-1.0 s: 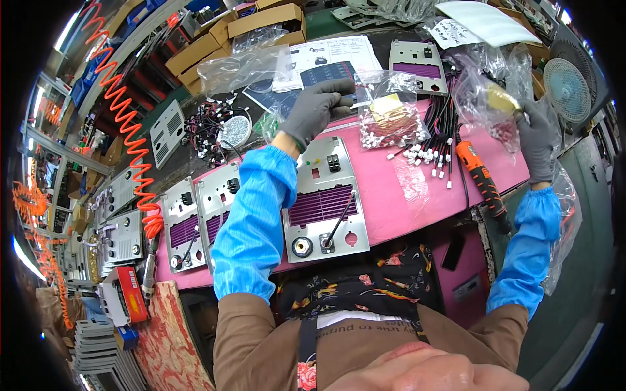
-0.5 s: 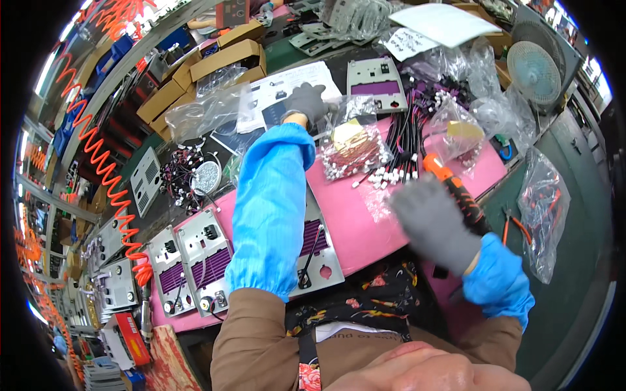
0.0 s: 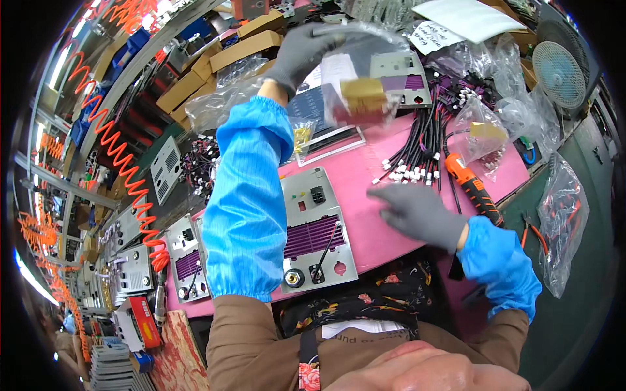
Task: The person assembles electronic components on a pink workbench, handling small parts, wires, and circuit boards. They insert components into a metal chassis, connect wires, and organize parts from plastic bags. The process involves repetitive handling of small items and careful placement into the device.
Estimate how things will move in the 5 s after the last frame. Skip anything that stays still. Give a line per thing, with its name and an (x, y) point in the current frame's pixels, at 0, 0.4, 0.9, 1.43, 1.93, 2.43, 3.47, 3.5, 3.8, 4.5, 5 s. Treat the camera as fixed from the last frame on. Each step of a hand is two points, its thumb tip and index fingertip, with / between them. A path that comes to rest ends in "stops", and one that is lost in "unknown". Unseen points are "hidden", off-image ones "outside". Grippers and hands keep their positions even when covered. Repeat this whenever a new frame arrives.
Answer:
clear bag of white-tipped wired parts with yellow label: (362, 98) (337, 109) (320, 127) (325, 130) (326, 126) (328, 128) (328, 129) (329, 127) (330, 127) (332, 128) (397, 121)
left hand: (345, 38)/(343, 35) (339, 129)/(337, 117) (327, 143)/(325, 155) (328, 141)/(336, 154) (310, 140)/(317, 144) (315, 139)/(321, 140) (321, 151)/(319, 153) (321, 152)/(319, 155) (318, 155)/(315, 153) (328, 155)/(320, 158) (346, 114)/(335, 119)
right hand: (385, 210)/(371, 192) (384, 135)/(394, 97) (342, 115)/(339, 108) (338, 132)/(334, 122) (326, 147)/(325, 139) (332, 142)/(326, 131) (329, 150)/(327, 144) (329, 150)/(327, 146) (331, 150)/(329, 152) (364, 102)/(373, 101) (404, 71)/(410, 67)

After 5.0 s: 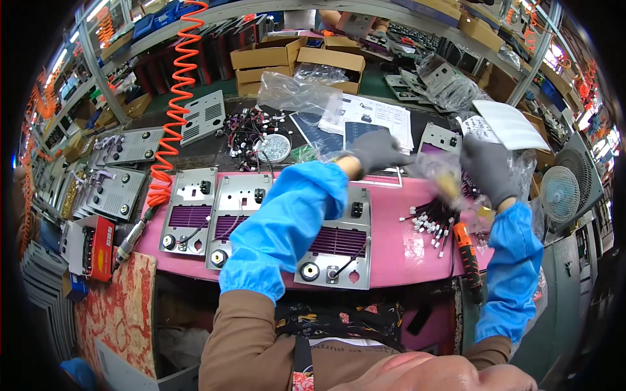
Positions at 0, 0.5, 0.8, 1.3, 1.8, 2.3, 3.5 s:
clear bag of white-tipped wired parts with yellow label: (443, 182) (421, 207) stops
metal panel with purple grille and cable: hidden (371, 89) (371, 89) (360, 100) (373, 66) (353, 124) (327, 142)
left hand: (409, 159)/(393, 158) (333, 149)/(342, 140) (331, 153)/(338, 145) (331, 156)/(339, 148) (335, 148)/(336, 139) (317, 123)/(327, 126) (302, 134)/(306, 138)
right hand: (464, 151)/(468, 150) (446, 136)/(450, 135) (423, 120)/(428, 121) (385, 115)/(393, 121) (406, 98)/(404, 105) (351, 156)/(348, 149) (419, 70)/(428, 49)

